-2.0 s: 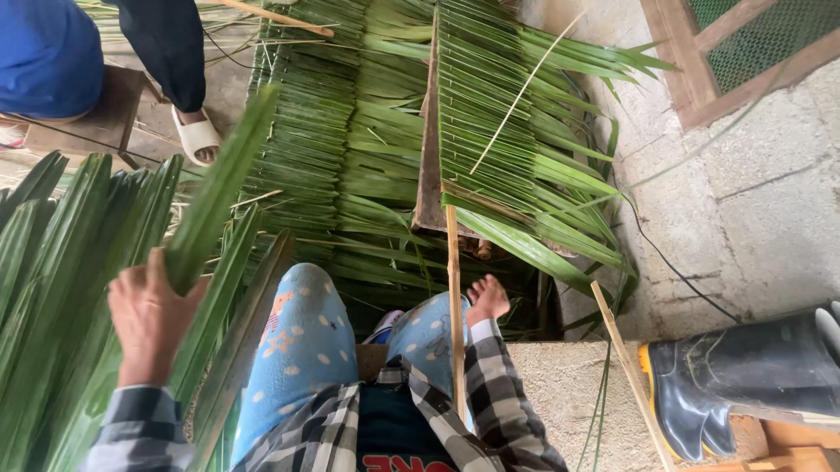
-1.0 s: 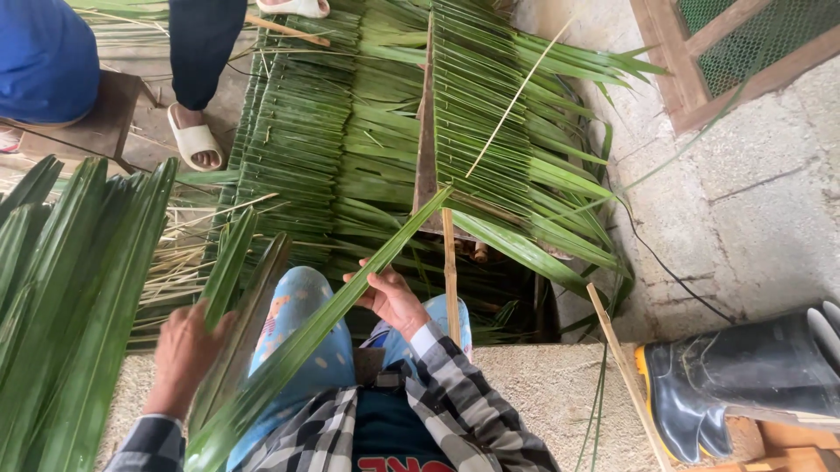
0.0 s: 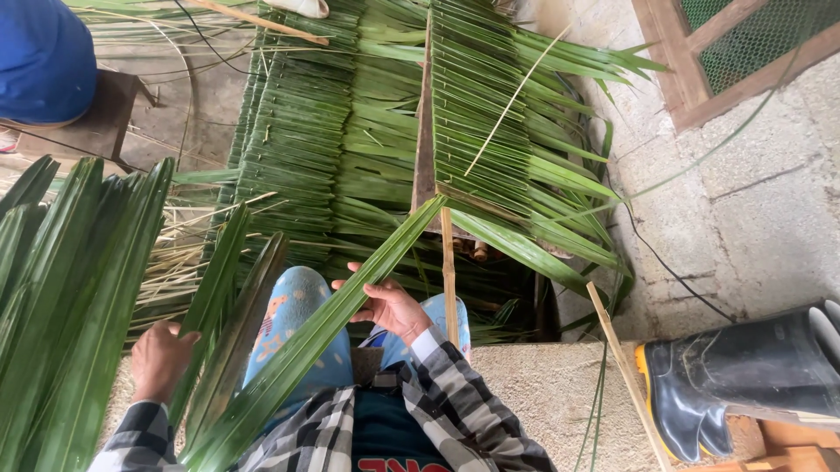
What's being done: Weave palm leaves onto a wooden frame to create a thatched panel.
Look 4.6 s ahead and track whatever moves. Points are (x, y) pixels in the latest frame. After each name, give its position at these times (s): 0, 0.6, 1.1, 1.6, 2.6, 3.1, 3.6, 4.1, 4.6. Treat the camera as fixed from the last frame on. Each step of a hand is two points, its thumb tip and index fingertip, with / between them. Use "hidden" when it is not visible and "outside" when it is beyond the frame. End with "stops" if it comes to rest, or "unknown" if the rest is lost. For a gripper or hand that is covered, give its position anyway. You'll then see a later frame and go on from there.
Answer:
long green palm leaf: (308, 338) (285, 313) (244, 283) (254, 241) (262, 295) (276, 291) (319, 229) (344, 231) (354, 231)
long green palm leaf: (206, 312) (155, 293) hidden hidden (245, 286) (255, 283) (327, 210) (350, 224) (360, 224)
left hand: (197, 332)/(177, 326) (151, 275)/(146, 263) unknown
right hand: (364, 287)/(348, 266) (381, 212)/(366, 193) (381, 189)/(370, 161) (356, 212)/(351, 185) (341, 281)/(342, 265) (374, 267)/(357, 267) (481, 245)/(465, 248) (487, 236)/(477, 246) (474, 225)/(464, 243)

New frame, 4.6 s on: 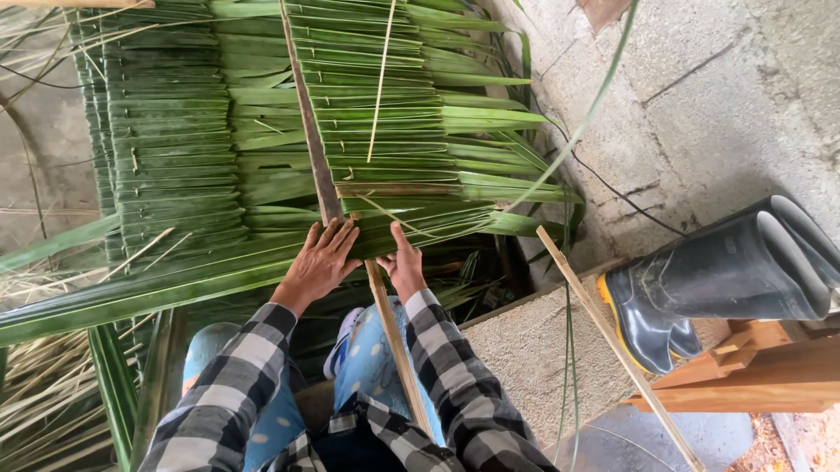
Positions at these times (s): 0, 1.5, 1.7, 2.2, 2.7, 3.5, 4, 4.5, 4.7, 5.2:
long green palm leaf: (249, 273) (251, 289) (253, 291) (376, 246) (386, 242) (393, 243) (387, 230) stops
long green palm leaf: (249, 266) (251, 282) (253, 286) (376, 244) (387, 239) (393, 240) (386, 227) stops
left hand: (362, 264)/(358, 229) (373, 238)/(348, 257) (374, 238)/(355, 254) (370, 238)/(363, 252) (367, 231)/(363, 237) (350, 250)/(364, 255) (344, 243)/(357, 255) (344, 243)/(359, 253) (343, 242)/(361, 253) (336, 239)/(363, 250)
right hand: (389, 217)/(388, 236) (382, 235)/(393, 247) (380, 236)/(391, 248) (381, 235)/(382, 246) (449, 229)/(430, 251) (432, 232)/(440, 253) (428, 218)/(440, 241) (427, 217)/(439, 241) (425, 215)/(439, 239) (422, 210)/(439, 237)

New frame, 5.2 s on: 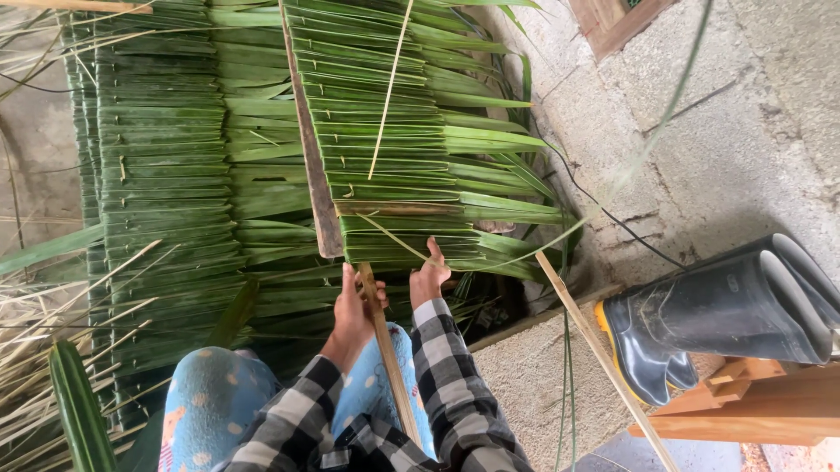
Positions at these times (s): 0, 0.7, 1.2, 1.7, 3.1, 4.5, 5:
thin stitching strip: (391, 81) (391, 81) (391, 81) (391, 81) (388, 58) (287, 45) (380, 111)
left hand: (341, 262)/(367, 271) (361, 226)/(356, 228) (365, 228)/(359, 229) (359, 227)/(354, 229) (362, 181)/(362, 175) (361, 216)/(359, 217) (369, 222)/(367, 223)
right hand: (428, 232)/(442, 258) (430, 227)/(442, 254) (427, 227)/(439, 247) (430, 215)/(444, 245) (372, 229)/(386, 241) (379, 236)/(393, 264) (377, 246)/(391, 233)

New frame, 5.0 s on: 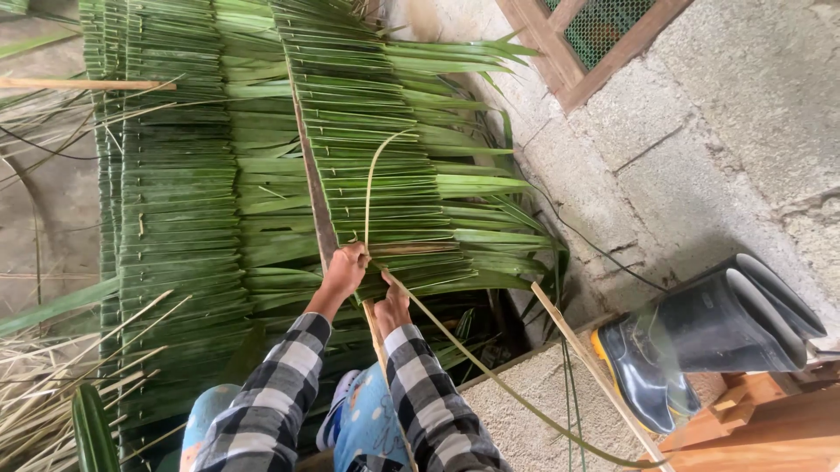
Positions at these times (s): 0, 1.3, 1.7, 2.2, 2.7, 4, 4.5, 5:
thin stitching strip: (378, 157) (400, 106) (450, 100) (448, 54) (462, 81) (459, 84) (412, 146) (389, 210)
left hand: (370, 255)/(368, 256) (364, 332)/(365, 308) (338, 280)/(347, 270) (369, 284)/(376, 283) (374, 290)/(374, 283) (373, 268)/(371, 270) (203, 215)/(214, 222) outside/(14, 173)
right hand: (378, 273)/(390, 263) (391, 292)/(396, 256) (382, 276)/(408, 256) (383, 238)/(406, 271) (379, 240)/(398, 267) (380, 264)/(386, 286) stops

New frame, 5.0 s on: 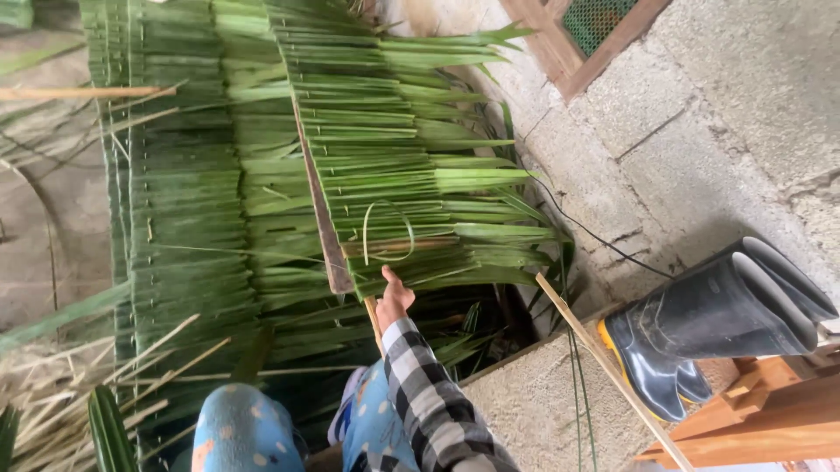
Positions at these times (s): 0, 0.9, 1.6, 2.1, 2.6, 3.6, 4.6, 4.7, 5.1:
thin stitching strip: (387, 206) (344, 129) (342, 132) (347, 122) (362, 158) (388, 45) (389, 56) (384, 68) (387, 44)
left hand: outside/(18, 182) (376, 215)/(367, 214) (352, 285)/(370, 261) (380, 310)/(386, 319) (404, 409)/(427, 397) (363, 273)/(376, 252) (395, 294)/(395, 288) (392, 291)/(392, 286) (389, 299)/(391, 298)
right hand: (382, 264)/(392, 284) (381, 262)/(393, 281) (380, 256)/(393, 280) (384, 261)/(386, 269) (386, 268)/(384, 264) (386, 246)/(389, 240) (378, 275)/(386, 286) (388, 278)/(389, 294) (374, 293)/(376, 284)

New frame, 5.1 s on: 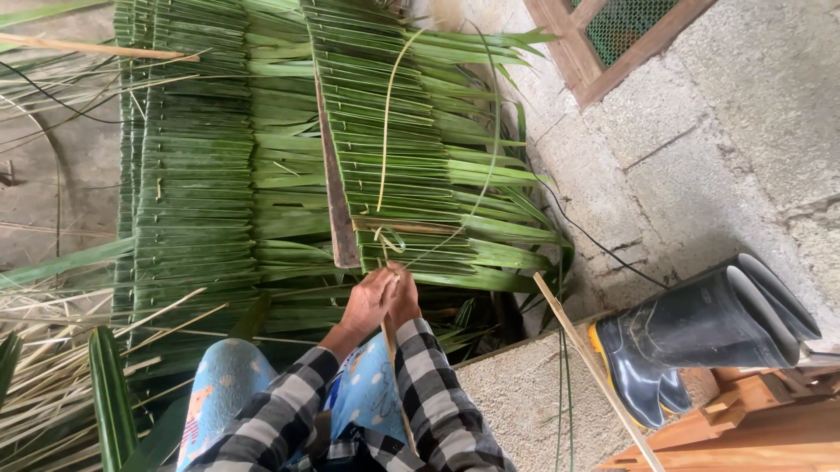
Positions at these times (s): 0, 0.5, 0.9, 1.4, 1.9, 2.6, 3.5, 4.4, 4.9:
thin stitching strip: (423, 31) (418, 22) (426, 29) (377, 43) (421, 62) (409, 92) (392, 39) (367, 77) (380, 63)
left hand: (396, 279)/(398, 279) (402, 287)/(407, 283) (412, 285)/(417, 289) (383, 241)/(392, 236) (384, 264)/(383, 264) (392, 279)/(390, 280) (418, 291)/(423, 289) (415, 341)/(421, 349) (418, 346)/(421, 355)
right hand: (382, 274)/(383, 265) (395, 264)/(395, 258) (400, 252)/(396, 251) (383, 254)/(385, 267) (386, 256)/(379, 255) (377, 277)/(377, 277) (385, 262)/(396, 265) (410, 269)/(388, 268) (413, 275)/(391, 266)

